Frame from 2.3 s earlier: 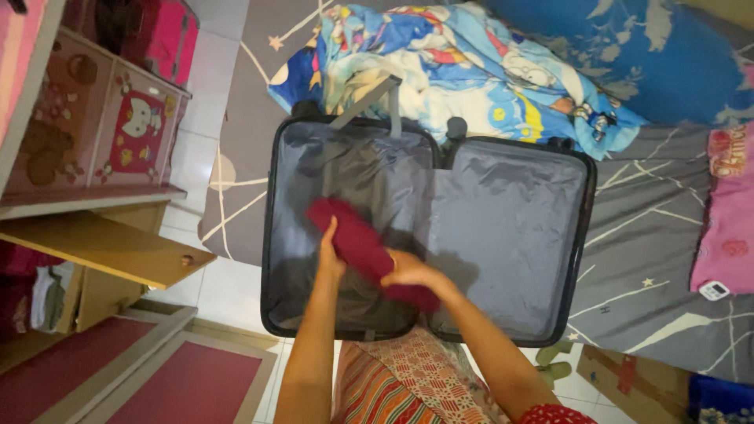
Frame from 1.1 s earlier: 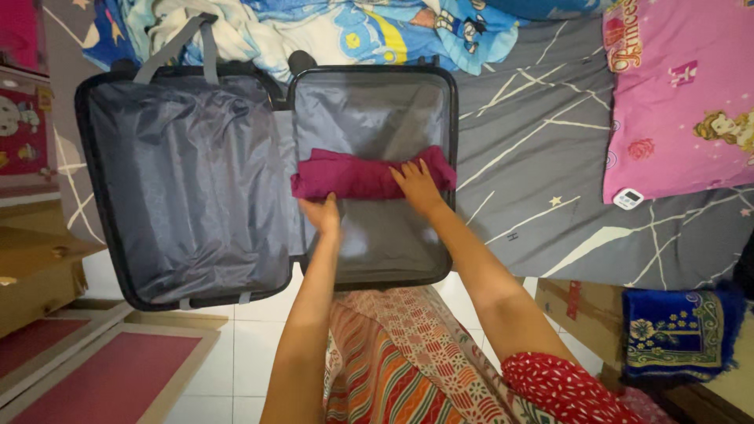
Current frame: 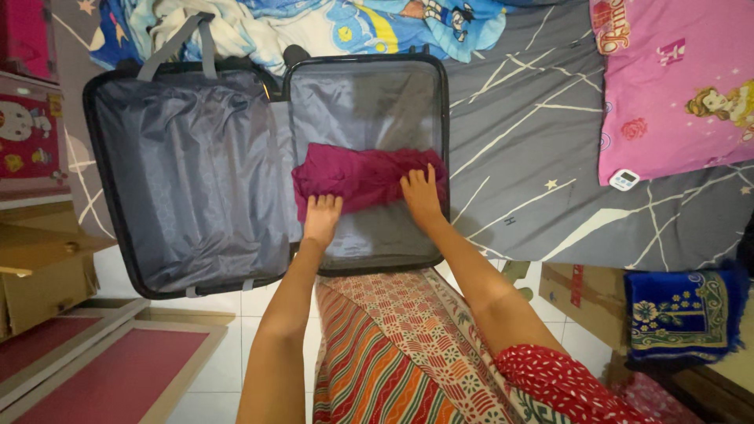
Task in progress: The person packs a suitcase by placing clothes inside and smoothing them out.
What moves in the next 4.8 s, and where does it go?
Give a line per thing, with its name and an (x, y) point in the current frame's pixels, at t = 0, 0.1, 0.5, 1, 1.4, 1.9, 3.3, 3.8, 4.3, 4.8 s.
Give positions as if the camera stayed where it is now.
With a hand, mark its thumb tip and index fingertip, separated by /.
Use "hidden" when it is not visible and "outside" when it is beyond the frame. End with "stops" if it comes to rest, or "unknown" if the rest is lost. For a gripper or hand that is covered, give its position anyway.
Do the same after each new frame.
maroon garment: (369, 178) (367, 180) (369, 185) (368, 185) (367, 194) (367, 211) (357, 203) (362, 210) (357, 209) (346, 181)
left hand: (332, 213)/(335, 201) (331, 220)/(336, 208) (333, 223)/(336, 212) (331, 225)/(335, 209) (334, 242)/(341, 221) (324, 212)/(325, 192) (299, 213)/(303, 195) (315, 247)/(319, 235) (305, 239)/(310, 228) (266, 176)/(254, 158)
right hand: (409, 193)/(404, 177) (410, 198)/(405, 183) (409, 212)/(406, 202) (414, 215)/(405, 197) (414, 211)/(410, 206) (405, 191)/(389, 173) (391, 165)/(386, 158) (415, 203)/(410, 197) (411, 202)/(406, 192) (380, 112)/(375, 103)

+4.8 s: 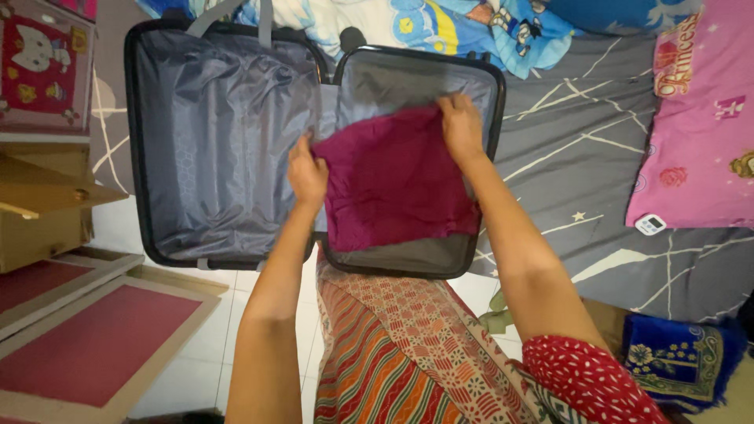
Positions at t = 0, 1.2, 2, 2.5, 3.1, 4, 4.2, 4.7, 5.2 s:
maroon garment: (396, 179) (396, 184) (404, 202) stops
left hand: (316, 159)/(309, 138) (352, 251)/(362, 232) (352, 228)/(357, 217) (359, 265)/(366, 253) (344, 227)/(347, 217) (359, 254)/(357, 226) (348, 234)/(357, 213) (347, 233)/(356, 214) (363, 277)/(375, 244)
right hand: (445, 115)/(441, 105) (436, 244)/(426, 230) (433, 249)/(438, 232) (411, 258)/(406, 229) (447, 246)/(446, 232) (443, 246)/(444, 234) (427, 229)/(429, 219) (438, 207)/(444, 205) (443, 262)/(431, 236)

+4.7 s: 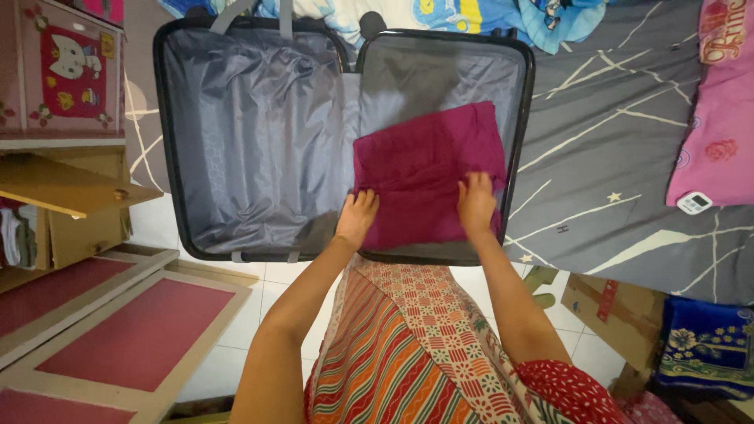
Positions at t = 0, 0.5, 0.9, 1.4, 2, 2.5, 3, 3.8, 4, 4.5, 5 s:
maroon garment: (426, 177) (426, 177) (428, 175) (424, 192) (422, 190) (426, 192) (426, 187) (420, 157) (421, 155) (433, 159) (441, 164)
left hand: (367, 213)/(376, 193) (385, 256)/(396, 223) (372, 244)/(393, 224) (375, 199)/(381, 184) (369, 172)/(378, 147) (362, 259)/(370, 248) (357, 246)/(368, 236) (353, 153)/(361, 138) (363, 138)/(365, 129) (382, 164)/(373, 139) (405, 190)/(407, 181)
right hand: (460, 184)/(466, 182) (466, 241)/(453, 214) (468, 235)/(457, 214) (465, 199)/(464, 183) (475, 163)/(485, 131) (458, 258)/(459, 252) (468, 242)/(462, 237) (481, 132)/(481, 135) (483, 122)/(480, 115) (423, 205)/(425, 203) (443, 192)/(419, 195)

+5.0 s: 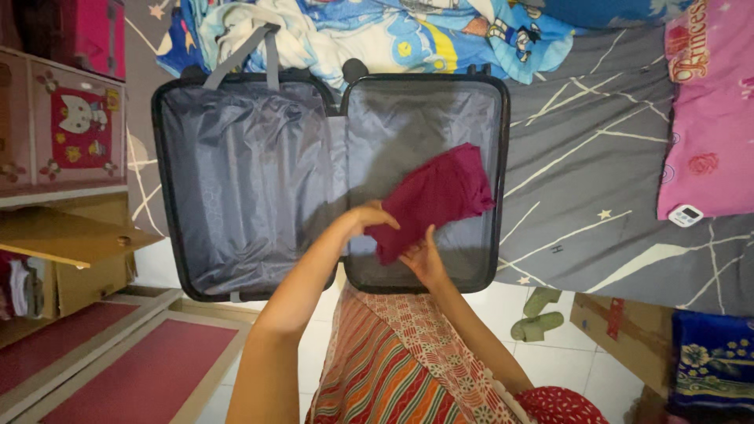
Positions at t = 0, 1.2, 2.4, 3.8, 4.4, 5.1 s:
maroon garment: (430, 200) (413, 188) (409, 192) stops
left hand: (396, 227)/(399, 218) (409, 244)/(403, 230) (396, 154)/(398, 135) (389, 144)/(385, 131) (391, 146)/(391, 128) (387, 177)/(391, 152)
right hand: (434, 227)/(412, 229) (430, 228)/(420, 227) (430, 145)/(430, 136) (434, 130)/(436, 125) (423, 138)/(423, 126) (430, 156)/(434, 127)

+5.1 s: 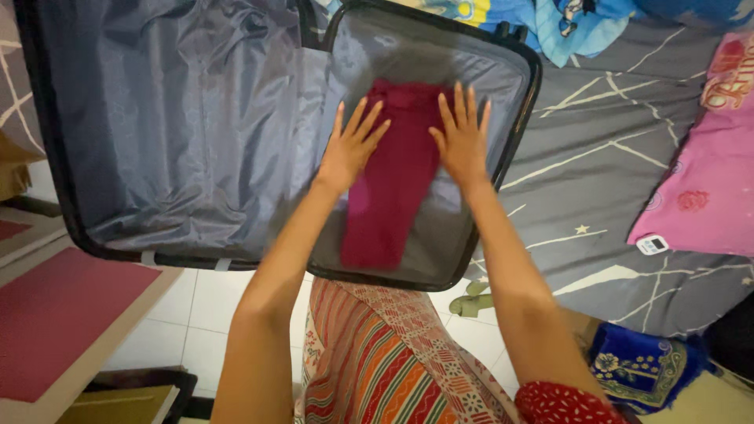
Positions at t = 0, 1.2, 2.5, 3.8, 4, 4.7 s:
left hand: (374, 150)/(384, 120) (367, 247)/(349, 238) (374, 235)/(365, 211) (371, 213)/(349, 185) (365, 212)/(345, 186) (384, 149)/(361, 136)
right hand: (429, 133)/(441, 98) (388, 260)/(416, 229) (396, 256)/(414, 217) (400, 260)/(404, 223) (402, 261)/(404, 223) (431, 189)/(435, 174)

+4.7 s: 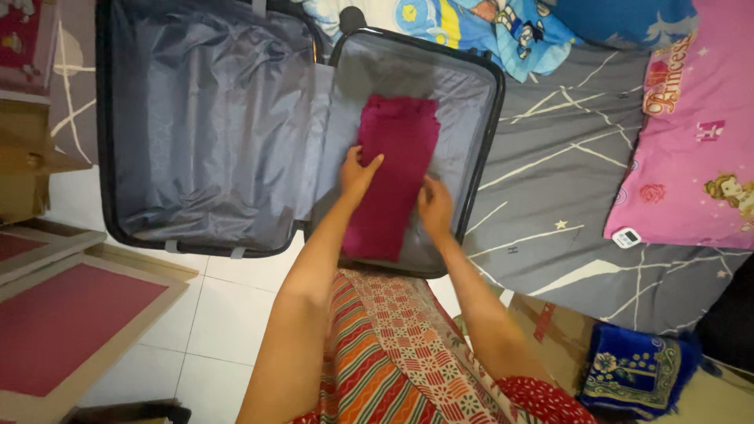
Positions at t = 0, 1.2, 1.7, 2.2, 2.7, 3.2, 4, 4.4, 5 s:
left hand: (381, 159)/(361, 149) (372, 119)/(361, 109) (388, 216)/(390, 192) (403, 180)/(416, 152) (397, 220)/(406, 193) (371, 223)/(351, 205) (366, 229)/(347, 205) (365, 225)/(348, 213) (384, 231)/(380, 223)
right hand: (423, 190)/(426, 176) (422, 130)/(437, 109) (393, 222)/(405, 198) (390, 243)/(399, 218) (390, 246)/(397, 220) (393, 230)/(413, 214) (390, 237)/(405, 225) (384, 230)/(394, 213) (382, 211)/(393, 188)

